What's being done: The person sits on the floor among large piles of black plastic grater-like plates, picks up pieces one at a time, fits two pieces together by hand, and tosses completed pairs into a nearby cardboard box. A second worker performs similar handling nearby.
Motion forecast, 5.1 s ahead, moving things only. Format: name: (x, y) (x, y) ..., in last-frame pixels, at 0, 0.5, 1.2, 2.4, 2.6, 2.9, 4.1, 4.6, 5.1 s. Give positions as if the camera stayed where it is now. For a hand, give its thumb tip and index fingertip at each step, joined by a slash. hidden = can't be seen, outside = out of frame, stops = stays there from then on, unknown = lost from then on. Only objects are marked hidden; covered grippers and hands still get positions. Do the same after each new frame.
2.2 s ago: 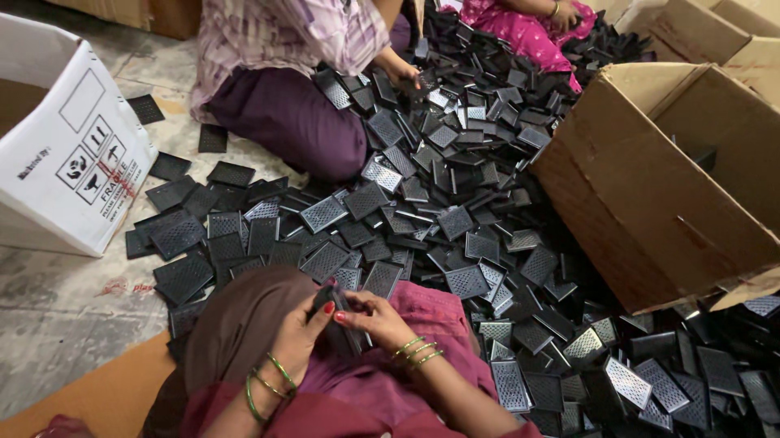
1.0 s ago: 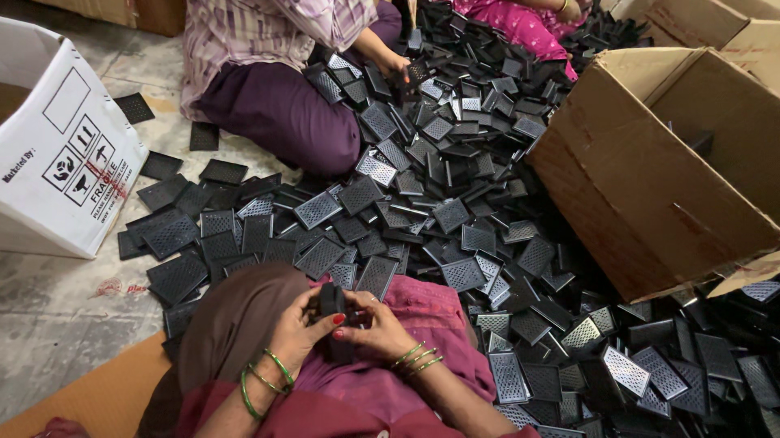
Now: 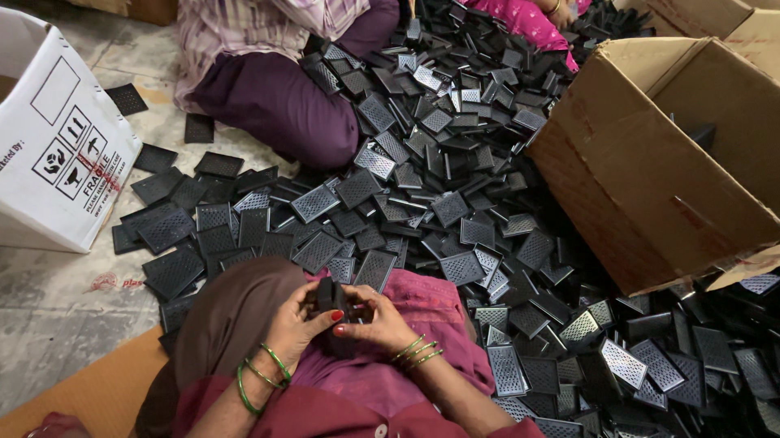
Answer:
black perforated plastic plate pair: (329, 298) (328, 297) (327, 296) (332, 301) (332, 301) (333, 299) (339, 306) (340, 307) (341, 313)
left hand: (336, 316)/(327, 285) (337, 315)/(327, 286) (336, 313)/(327, 285) (335, 322)/(329, 287) (334, 322)/(329, 288) (335, 320)/(331, 287) (337, 328)/(332, 291) (342, 338)/(331, 289) (346, 347)/(334, 298)
right hand: (339, 332)/(337, 291) (340, 331)/(337, 291) (340, 330)/(336, 290) (340, 331)/(339, 290) (341, 329)/(339, 289) (340, 327)/(339, 287) (345, 330)/(344, 287) (346, 341)/(344, 292) (349, 350)/(347, 299)

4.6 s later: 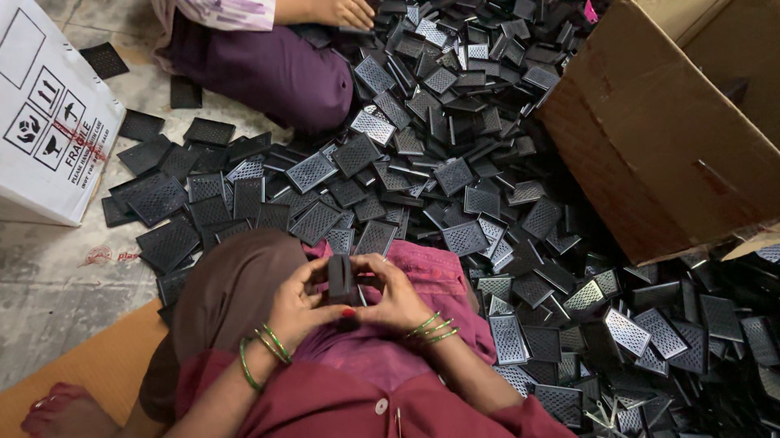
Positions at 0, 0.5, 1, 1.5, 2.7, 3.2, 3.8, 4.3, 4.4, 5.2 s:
black perforated plastic plate pair: (341, 280) (342, 286) (341, 287) (340, 290) (338, 272) (532, 164) hidden hidden hidden hidden
black perforated plastic plate pair: hidden hidden hidden hidden hidden (349, 291) (335, 282) (689, 86) outside hidden
left hand: (344, 310)/(332, 262) (348, 319)/(335, 270) (346, 317)/(333, 271) (346, 321)/(333, 274) (327, 253)/(313, 268) (344, 271)/(342, 276) (315, 253)/(319, 259) (346, 279)/(344, 281) (351, 283)/(348, 284) (332, 260)/(336, 256)
right hand: (347, 314)/(345, 265) (351, 322)/(348, 272) (351, 320)/(348, 271) (350, 323)/(345, 275) (343, 289)/(347, 281) (523, 185)/(514, 195) (339, 315)/(336, 289) (664, 141)/(647, 128) (740, 101)/(724, 102) (424, 229)/(423, 221)

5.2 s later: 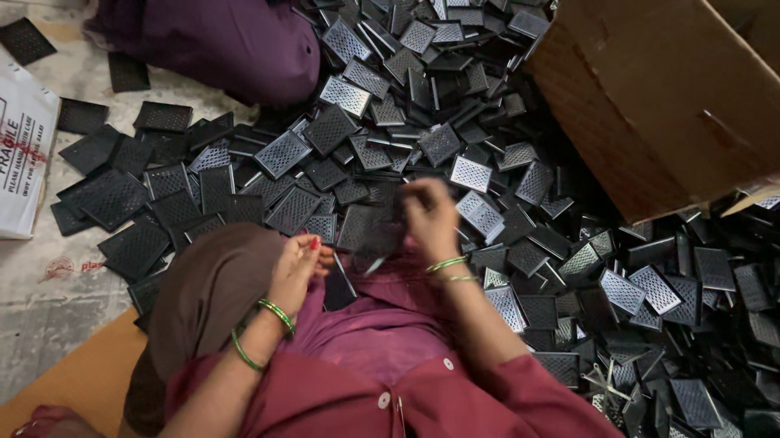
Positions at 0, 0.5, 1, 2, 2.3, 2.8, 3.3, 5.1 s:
black perforated plastic plate: (370, 230) (291, 256) (293, 252) (302, 243) (323, 246) (341, 234) hidden hidden
left hand: (315, 245)/(320, 239) (232, 228)/(290, 220) (232, 225)/(286, 216) (259, 224)/(295, 213) (308, 226)/(315, 225) (309, 220)/(311, 227) (352, 232)/(337, 228) (352, 225)/(346, 227)
right hand: (410, 203)/(408, 195) (328, 244)/(332, 226) (362, 267)/(354, 236) (295, 266)/(309, 222) (324, 226)/(336, 220) (369, 223)/(371, 217) (594, 103)/(597, 103) outside

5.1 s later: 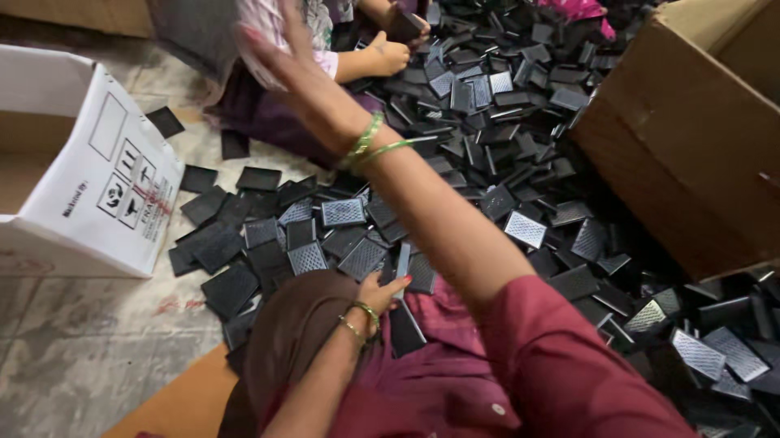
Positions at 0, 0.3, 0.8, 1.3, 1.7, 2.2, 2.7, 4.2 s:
black perforated plastic plate: (195, 33) (62, 90) hidden hidden hidden hidden hidden hidden
black perforated plastic plate: (403, 260) (414, 277) (392, 274) (380, 260) (380, 263) (391, 267) (396, 266) (634, 162)
left hand: (409, 277)/(403, 280) (415, 300)/(399, 277) (395, 277)/(376, 254) (367, 255)/(366, 244) (364, 255)/(364, 250) (383, 272)/(381, 244) (389, 280)/(384, 249) (406, 304)/(395, 297)
right hand: (271, 55)/(261, 19) (376, 193)/(387, 138) (409, 275)/(428, 247) (412, 305)/(407, 279) (420, 290)/(415, 273) (409, 280)/(412, 256) (396, 294)/(406, 260) (629, 174)/(626, 180)

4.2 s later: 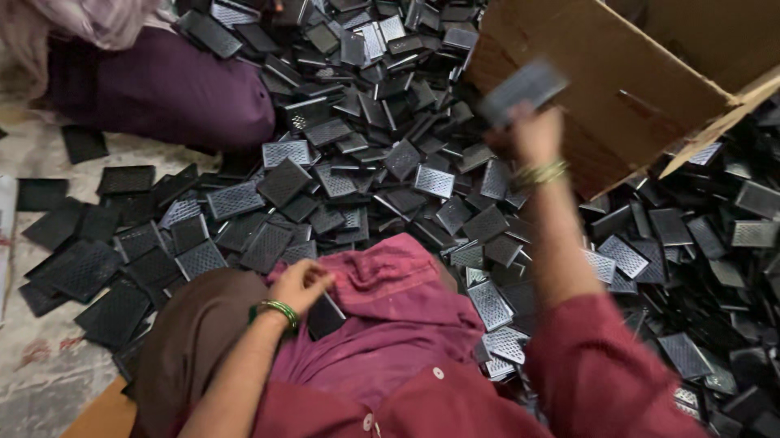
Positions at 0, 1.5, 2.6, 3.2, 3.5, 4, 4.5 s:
black perforated plastic plate: (324, 315) (321, 261) (310, 249) (311, 260) (309, 264) (322, 267) (321, 281)
left hand: (332, 278)/(321, 273) (312, 251)/(317, 247) (314, 266)/(314, 239) (299, 292)/(309, 237) (291, 296)/(306, 237) (311, 267)/(316, 246) (297, 244)/(288, 260)
right hand: (521, 107)/(519, 113) (466, 192)/(462, 178) (331, 277)/(329, 249) (319, 297)/(324, 238) (316, 299)/(324, 242) (332, 292)/(335, 243) (332, 287)/(333, 271)

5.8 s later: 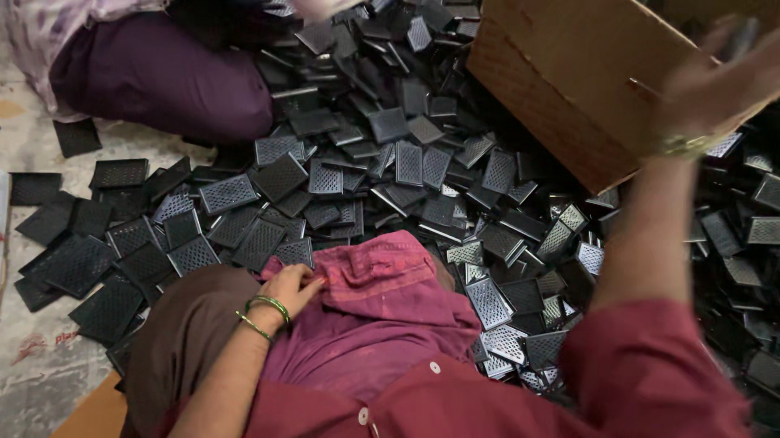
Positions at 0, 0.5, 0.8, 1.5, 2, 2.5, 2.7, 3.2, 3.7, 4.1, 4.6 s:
black perforated plastic plate: hidden (501, 168) (476, 172) (309, 253) (318, 260) (309, 264) (308, 260) (305, 252) (302, 257) stops
black perforated plastic plate: hidden hidden hidden hidden hidden (453, 177) (455, 181) (404, 198) (317, 253) (314, 260) (315, 261)
left hand: (321, 282)/(310, 277) (323, 294)/(311, 291) (324, 293)/(310, 291) (312, 255)/(311, 240) (333, 276)/(306, 239) (321, 271)/(305, 241) (322, 268)/(306, 239) (298, 240)/(308, 235) (295, 246)/(323, 243) stops
right hand: (729, 30)/(777, 30) (463, 184)/(496, 164) (447, 200)/(471, 185) (312, 277)/(301, 233) (348, 234)/(346, 213) (434, 190)/(451, 160) (440, 190)/(460, 165) (410, 227)/(430, 178) (312, 307)/(306, 213) (311, 308)/(299, 218) (308, 304)/(303, 220)

